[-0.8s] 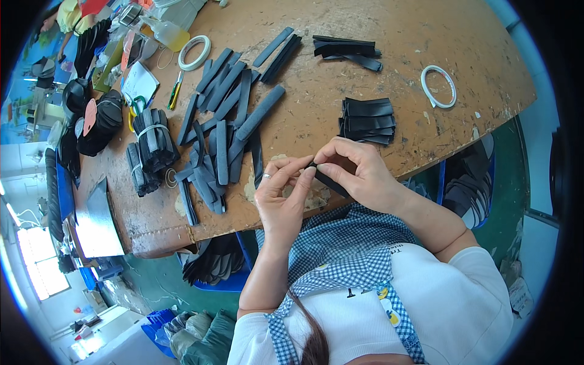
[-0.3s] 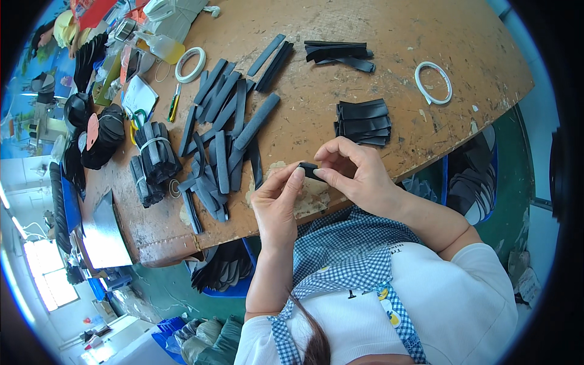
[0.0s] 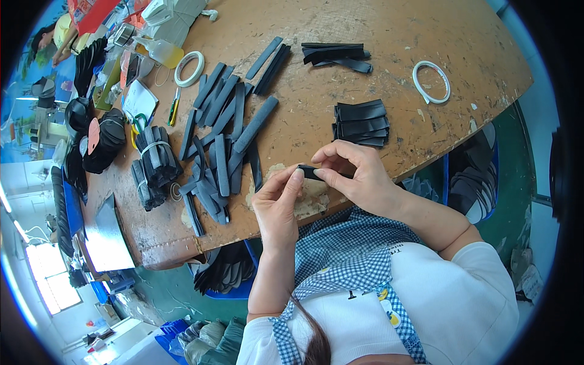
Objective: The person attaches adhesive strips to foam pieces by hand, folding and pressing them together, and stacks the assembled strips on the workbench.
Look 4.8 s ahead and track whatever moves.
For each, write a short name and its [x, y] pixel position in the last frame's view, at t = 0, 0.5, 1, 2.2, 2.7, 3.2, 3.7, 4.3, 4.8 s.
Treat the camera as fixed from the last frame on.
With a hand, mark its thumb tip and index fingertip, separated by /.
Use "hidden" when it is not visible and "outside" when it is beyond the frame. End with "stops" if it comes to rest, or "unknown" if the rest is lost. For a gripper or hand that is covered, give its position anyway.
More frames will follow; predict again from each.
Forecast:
black foam strip: [318, 174] [320, 174] [363, 121] stops
black foam strip: hidden hidden hidden [294, 223] [262, 221] [287, 201] [286, 187] [295, 197] [298, 188]
gray-black foam strip: hidden hidden hidden [319, 182] [298, 163] [300, 156] [301, 149] stops
left hand: [299, 175]/[299, 165] [306, 171]/[305, 163] [355, 118]/[349, 105] [273, 224]/[264, 222] [251, 221]/[245, 217] [270, 194]/[266, 191] [264, 190]/[252, 185] [283, 196]/[278, 183] [282, 188]/[280, 178]
right hand: [320, 175]/[317, 163] [327, 170]/[326, 164] [381, 108]/[384, 104] [272, 194]/[274, 202] [243, 189]/[244, 189] [243, 155]/[252, 149] [290, 185]/[289, 182] [291, 193]/[284, 187] [295, 186]/[290, 181]

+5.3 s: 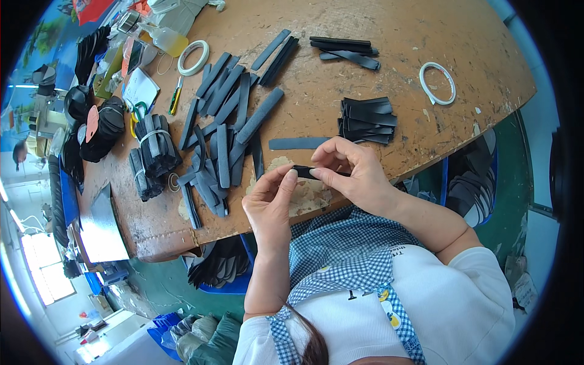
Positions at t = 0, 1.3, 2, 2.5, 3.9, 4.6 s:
black foam strip: [312, 172] [330, 172] [381, 105] [368, 105] stops
gray-black foam strip: [302, 143] [302, 143] [302, 143] [286, 149] [302, 168] [302, 168]
left hand: [293, 175]/[291, 166] [326, 161]/[323, 156] [330, 115]/[326, 107] [279, 143]/[279, 133] [281, 174]/[281, 163] [277, 166]/[277, 157]
right hand: [316, 173]/[315, 162] [341, 166]/[340, 162] [392, 98]/[394, 95] [306, 141]/[298, 122] [296, 173]/[294, 161] [300, 167]/[296, 160]

